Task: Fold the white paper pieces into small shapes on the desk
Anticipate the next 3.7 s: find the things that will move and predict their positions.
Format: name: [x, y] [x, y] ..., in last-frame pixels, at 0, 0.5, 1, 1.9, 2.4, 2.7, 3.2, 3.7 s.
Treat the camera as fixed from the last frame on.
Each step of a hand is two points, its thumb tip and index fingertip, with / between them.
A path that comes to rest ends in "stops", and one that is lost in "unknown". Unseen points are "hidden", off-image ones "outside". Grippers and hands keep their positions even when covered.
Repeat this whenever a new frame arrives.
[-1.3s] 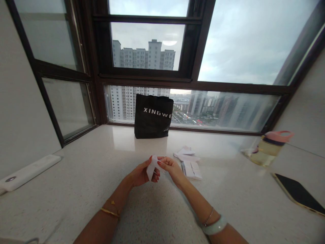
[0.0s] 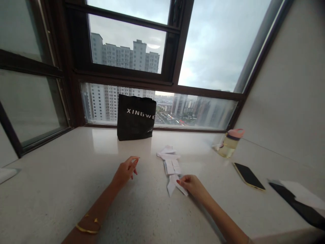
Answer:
left hand: [138, 162]/[139, 159] [137, 163]/[139, 163] [135, 162]/[134, 170] [133, 167]/[134, 171] [133, 167]/[134, 172] [133, 166]/[134, 171] [134, 166]/[134, 172] [180, 188]/[179, 177]
right hand: [175, 180]/[180, 187] [182, 182]/[184, 180] [140, 182]/[139, 171] [128, 180]/[128, 166] [128, 180]/[128, 167] [128, 180]/[128, 167] [128, 180]/[128, 168] [166, 146]/[164, 143]

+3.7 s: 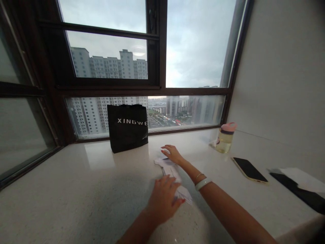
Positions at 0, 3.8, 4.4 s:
folded white paper piece: [183, 195] [122, 208] [109, 214]
pile of folded white paper shapes: [168, 167] [133, 176] [123, 176]
left hand: [182, 198]/[179, 186] [121, 174]/[122, 169] [142, 181]/[143, 174]

